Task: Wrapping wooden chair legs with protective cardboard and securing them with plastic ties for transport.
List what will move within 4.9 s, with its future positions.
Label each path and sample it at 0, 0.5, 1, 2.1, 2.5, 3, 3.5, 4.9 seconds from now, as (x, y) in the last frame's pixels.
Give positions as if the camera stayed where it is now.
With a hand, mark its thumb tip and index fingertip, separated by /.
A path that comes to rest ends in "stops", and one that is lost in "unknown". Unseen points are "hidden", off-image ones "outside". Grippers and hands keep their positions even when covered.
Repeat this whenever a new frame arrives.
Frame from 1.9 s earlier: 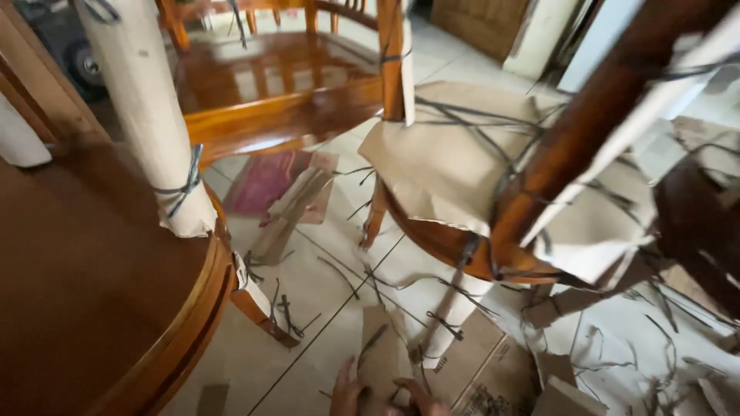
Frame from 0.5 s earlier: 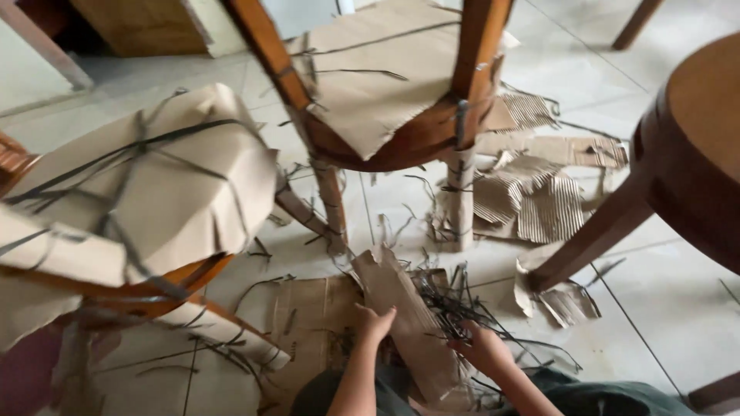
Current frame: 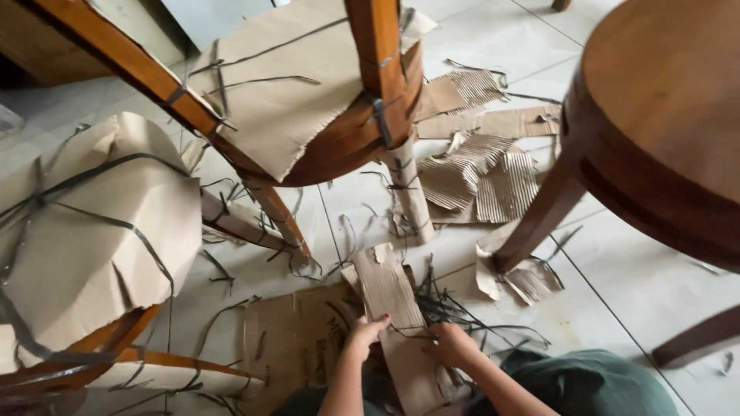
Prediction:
stack of cardboard strips: (399, 324) (395, 301) (401, 274) (438, 282) (466, 273) (449, 282) (400, 325) (376, 320)
bundle of black plastic ties: (442, 306) (442, 306) (442, 306) (410, 321) (419, 311) (321, 335) (326, 341) (326, 341)
wooden chair with bare round seat: (665, 127) (665, 127) (665, 127) (665, 127) (665, 127) (665, 127) (665, 127) (715, 156)
crumpled cardboard scrap: (506, 263) (506, 263) (506, 263) (506, 263) (506, 263) (506, 263) (506, 263) (445, 248)
left hand: (390, 314)/(379, 317) (393, 326)/(387, 309) (385, 307)/(364, 291) (424, 301)/(418, 281) (434, 329)/(433, 308) (377, 329)/(346, 329) (402, 345)/(405, 314) (448, 268)/(444, 279)
right hand: (426, 350)/(430, 341) (432, 347)/(453, 348) (466, 340)/(464, 328) (447, 310)/(464, 321) (476, 297)/(497, 307) (446, 310)/(463, 320) (441, 305)/(446, 295) (519, 254)/(532, 261)

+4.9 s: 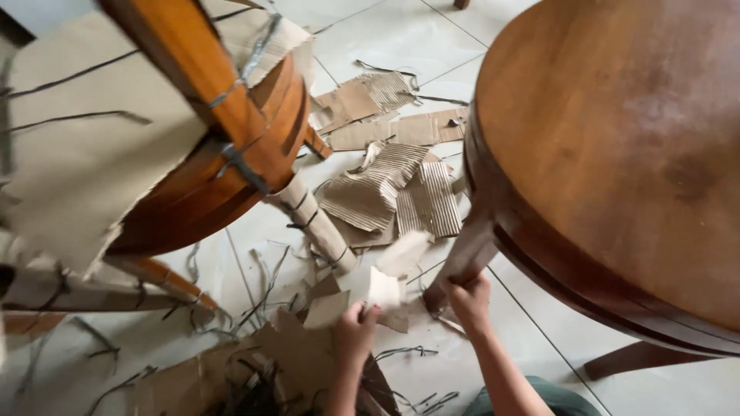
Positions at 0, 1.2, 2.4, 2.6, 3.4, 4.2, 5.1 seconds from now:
stack of cardboard strips: (312, 364) (312, 364) (312, 364) (312, 364) (288, 384) (262, 383) (262, 383)
long cardboard strip: hidden hidden hidden hidden hidden (304, 316) (293, 375)
wooden chair with bare round seat: (613, 173) (544, 227) (518, 245) (510, 243) (502, 253) stops
crumpled cardboard scrap: (370, 283) (208, 335) stops
left hand: (374, 310)/(371, 322) (349, 385)/(342, 348) (347, 361)/(346, 362) (339, 394)/(336, 392) (324, 401)/(348, 361) (329, 342)/(314, 335) (267, 399)/(273, 387)
right hand: (445, 283)/(458, 290) (392, 357)/(398, 353) (400, 367)/(407, 369) (395, 366)/(401, 366) (398, 403)/(412, 408) outside/(323, 371) (384, 415)/outside

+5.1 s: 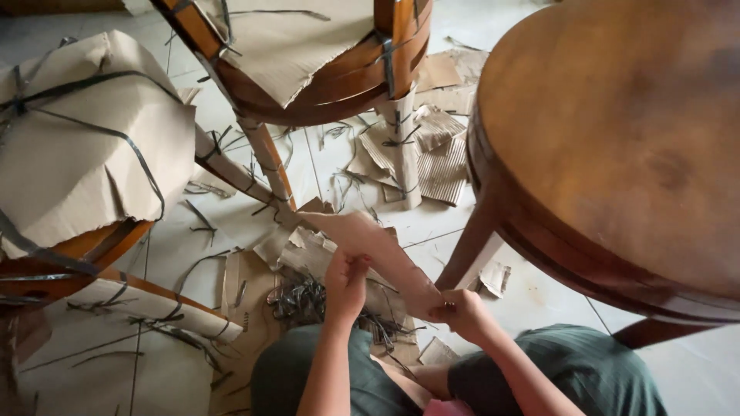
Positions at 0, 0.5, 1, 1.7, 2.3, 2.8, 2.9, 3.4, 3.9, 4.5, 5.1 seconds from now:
long cardboard strip: (376, 254) (413, 238) (468, 267) (459, 301) (475, 275) (470, 268) (469, 268) (478, 257) (476, 259) (457, 261) (457, 261)
left hand: (364, 253)/(368, 249) (450, 305)/(440, 278) (434, 292)/(428, 301) (453, 291)/(459, 281) (452, 262)/(459, 257) (454, 247)/(446, 232) (456, 251)/(445, 233) (457, 256)/(469, 231) (455, 250)/(461, 221) (409, 250)/(422, 239) (363, 288)/(368, 277)
right hand: (437, 313)/(435, 316) (458, 293)/(452, 275) (489, 272)/(496, 268) (482, 280)/(479, 278) (501, 281)/(509, 283) (505, 276)/(543, 263) (506, 276)/(542, 264) (469, 283)/(479, 279) (485, 281)/(498, 280) (428, 320)/(443, 331) (395, 326)/(403, 321)

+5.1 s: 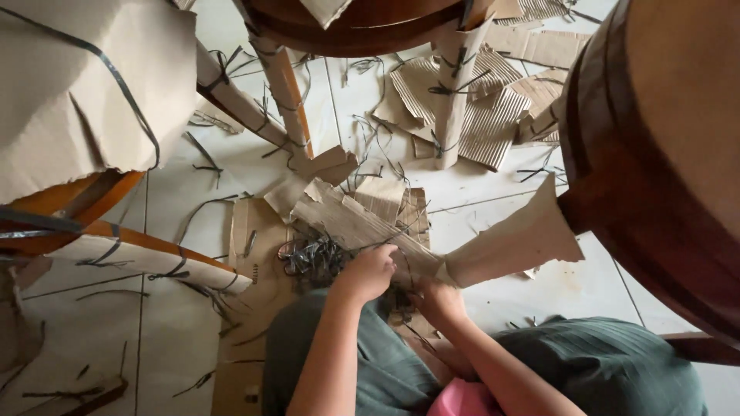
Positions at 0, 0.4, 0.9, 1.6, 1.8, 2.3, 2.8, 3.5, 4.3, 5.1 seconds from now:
long cardboard strip: (515, 243) (515, 243) (515, 243) (515, 243) (515, 243) (515, 243) (515, 243) (527, 264) (564, 252) (559, 243)
single black plastic tie: (407, 272) (412, 283) (472, 297) (508, 294) (508, 298) hidden hidden (555, 266) (552, 270) (549, 290)
left hand: (392, 263)/(396, 248) (402, 273)/(423, 260) (442, 281)/(456, 285) (465, 264)/(458, 285) (462, 267)/(452, 290) (452, 274)/(455, 273) (495, 201)/(500, 201) (510, 244)/(514, 252) (546, 283)/(550, 280) (542, 275)/(567, 269)
right hand: (414, 295)/(422, 291) (419, 293)/(417, 288) (494, 286)/(494, 287) (553, 318)/(543, 323) (566, 322)/(555, 320) (583, 280)/(588, 289) (541, 235)/(558, 260) (575, 284)/(570, 275) (564, 308)/(558, 305) (541, 318)/(528, 317)

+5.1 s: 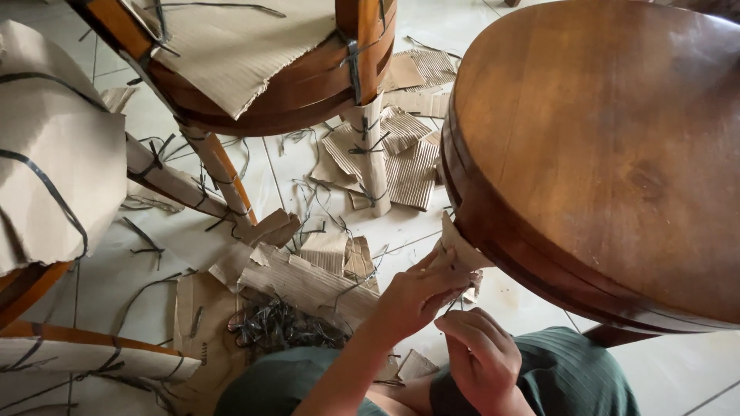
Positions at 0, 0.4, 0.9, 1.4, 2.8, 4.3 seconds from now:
long cardboard strip: (458, 257) (452, 259) (452, 259) (456, 255) (445, 274) (445, 274)
single black plastic tie: (458, 298) (469, 276) (459, 274) (458, 264) (455, 269) (473, 275)
left hand: (455, 288)/(470, 278) (444, 279)/(464, 282) (447, 268)/(454, 267) (449, 250)/(445, 259) (438, 257)/(435, 262) (462, 276)/(459, 269)
right hand: (453, 322)/(442, 324) (490, 297)/(483, 284) (480, 283)/(460, 285) (482, 279)/(461, 270) (482, 293)/(471, 303) (482, 302)/(463, 306)

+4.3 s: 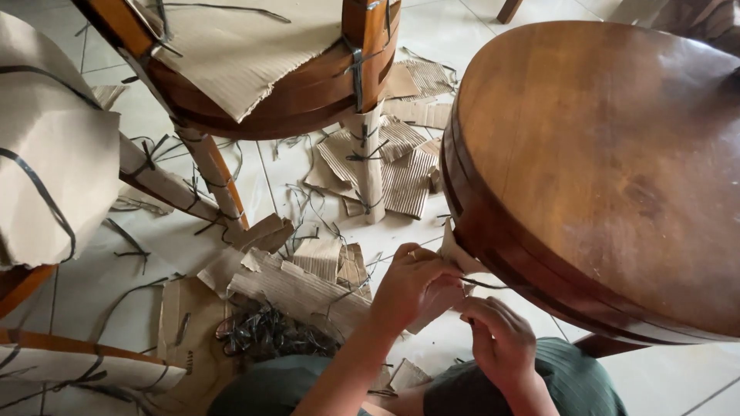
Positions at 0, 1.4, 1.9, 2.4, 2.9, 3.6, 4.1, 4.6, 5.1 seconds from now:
single black plastic tie: (472, 282) (450, 279) (455, 275) (463, 278) (455, 278) (449, 276) (445, 276) stops
left hand: (461, 283)/(458, 276) (439, 270)/(432, 255) (431, 266)/(417, 252) (449, 271)/(430, 262) (451, 287)/(454, 287) (443, 271)/(446, 266) (439, 281)/(435, 260) (445, 280)/(429, 255) (441, 284)/(426, 246)
right hand: (480, 309)/(462, 313) (463, 285)/(462, 282) (471, 287)/(473, 286) (478, 283)/(484, 286) (462, 286)/(462, 288) (463, 283)/(455, 281) (463, 282)/(452, 282) (467, 281)/(449, 282) (458, 282)/(450, 281)

